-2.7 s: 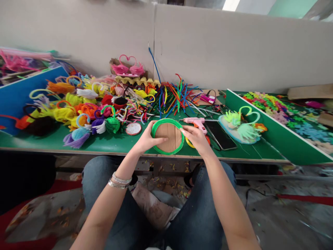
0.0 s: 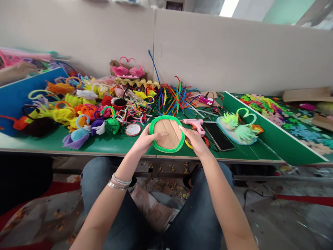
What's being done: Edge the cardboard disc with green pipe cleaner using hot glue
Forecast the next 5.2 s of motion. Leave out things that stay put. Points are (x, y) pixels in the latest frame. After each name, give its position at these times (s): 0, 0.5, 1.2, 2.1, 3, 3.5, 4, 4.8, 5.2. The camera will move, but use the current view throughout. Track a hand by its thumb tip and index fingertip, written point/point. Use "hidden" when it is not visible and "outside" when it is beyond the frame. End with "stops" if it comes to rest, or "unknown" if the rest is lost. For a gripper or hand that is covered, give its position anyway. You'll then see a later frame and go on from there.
pink hot glue gun: (195, 124) (195, 124) (195, 124) (195, 124) (195, 124) (195, 123) (192, 113) (178, 118) (178, 118)
left hand: (165, 134)/(160, 124) (161, 129)/(160, 127) (156, 124)/(160, 123) (159, 126)/(159, 127) (159, 130)/(161, 128) (153, 129)/(160, 125) (155, 127)/(160, 127) stops
right hand: (181, 128)/(175, 129) (183, 129)/(178, 127) (183, 131)/(179, 129) (188, 124)/(181, 129) (194, 122)/(200, 118) (194, 126)/(206, 119) (187, 122)/(196, 122) (180, 127)/(186, 118) (180, 127)/(186, 118)

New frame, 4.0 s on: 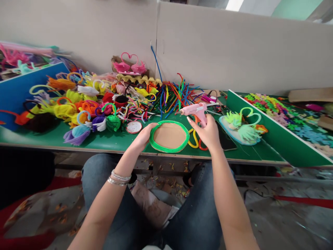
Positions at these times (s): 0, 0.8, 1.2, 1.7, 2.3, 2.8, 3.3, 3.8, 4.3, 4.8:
pink hot glue gun: (196, 111) (181, 116) (181, 116) (181, 115) (181, 115) (184, 115) stops
right hand: (190, 120)/(199, 120) (182, 125)/(189, 116) (183, 125)/(188, 116) (184, 125)/(189, 116) (185, 124)/(189, 116) (187, 123)/(192, 115) (187, 123)/(193, 115) (186, 123)/(193, 114) (187, 124)/(190, 115) (189, 122)/(192, 114)

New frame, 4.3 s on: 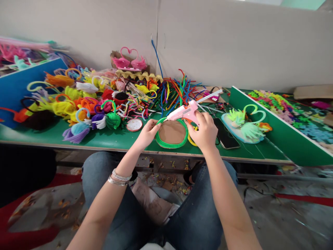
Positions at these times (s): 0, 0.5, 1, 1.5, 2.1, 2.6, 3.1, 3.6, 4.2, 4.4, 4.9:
cardboard disc with green rim: (171, 133) (171, 133) (171, 132) (170, 132) (171, 132) (169, 131) (169, 129) (168, 128) (168, 129) (168, 129) (167, 127)
pink hot glue gun: (185, 112) (187, 111) (191, 110) (193, 109) (190, 110) (194, 109) (197, 109) stops
left hand: (161, 124)/(160, 126) (160, 123)/(160, 125) (160, 123)/(159, 125) (158, 123)/(158, 124) (158, 123)/(158, 124) (158, 122)/(157, 124) (156, 122)/(157, 123) (155, 121)/(155, 123) (156, 121)/(156, 123) (155, 121)/(155, 123) (154, 120)/(154, 121)
right hand: (188, 122)/(192, 112) (190, 120)/(194, 112) (194, 119)/(198, 111) (193, 119)/(200, 111) (191, 119)/(198, 111) (196, 119)/(201, 110) (200, 119)/(203, 110) (203, 118)/(205, 109) (198, 119)/(203, 110) (200, 119)/(204, 109) (204, 118)/(205, 109)

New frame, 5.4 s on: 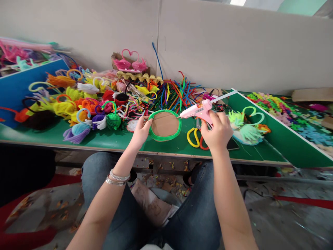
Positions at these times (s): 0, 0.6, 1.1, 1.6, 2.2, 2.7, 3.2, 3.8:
cardboard disc with green rim: (164, 125) (166, 127) (164, 125) (162, 124) (160, 122) (161, 121) (160, 119) (159, 118)
pink hot glue gun: (199, 110) (198, 110) (198, 111) (197, 112) (195, 113) (197, 111) (194, 113) (192, 115)
left hand: (151, 120)/(152, 120) (153, 120)/(153, 120) (151, 119)/(151, 120) (149, 119)/(149, 119) (148, 118)/(148, 117) stops
right hand: (203, 120)/(207, 111) (200, 120)/(205, 111) (204, 120)/(206, 111) (205, 121)/(204, 112) (204, 122)/(202, 113) (200, 121)/(204, 112) (202, 121)/(201, 113) (202, 122)/(198, 115)

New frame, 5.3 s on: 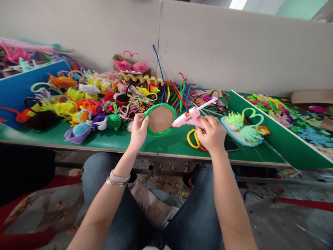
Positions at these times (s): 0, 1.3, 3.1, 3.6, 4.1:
cardboard disc with green rim: (160, 120) (157, 116) (167, 138) stops
pink hot glue gun: (189, 119) (199, 119) (190, 121) stops
left hand: (148, 117)/(147, 117) (142, 116)/(144, 116) (158, 126)/(159, 128) (158, 127)/(158, 119) (156, 125)/(159, 120)
right hand: (198, 125)/(195, 117) (196, 125)/(203, 123) (221, 117)/(222, 117) (179, 107)/(184, 103) (181, 107)/(184, 104)

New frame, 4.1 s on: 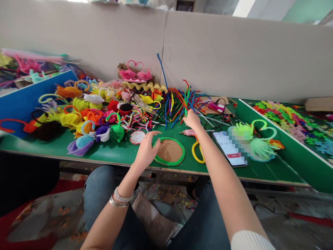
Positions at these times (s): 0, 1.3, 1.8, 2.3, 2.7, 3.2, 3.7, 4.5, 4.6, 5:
green pipe cleaner: (186, 104) (187, 108) (189, 114) (191, 125) (191, 196) (213, 160) (206, 155) (182, 140) (180, 141) (179, 143)
left hand: (158, 140)/(161, 134) (186, 109)/(188, 111) (183, 102)/(186, 105) (178, 115)/(186, 110) (196, 168)/(195, 177) (161, 148)/(159, 141) (163, 152)/(157, 138) (167, 147)/(165, 136) (168, 148)/(165, 137) (168, 152)/(167, 140)
right hand: (185, 118)/(188, 114) (187, 122)/(188, 125) unknown

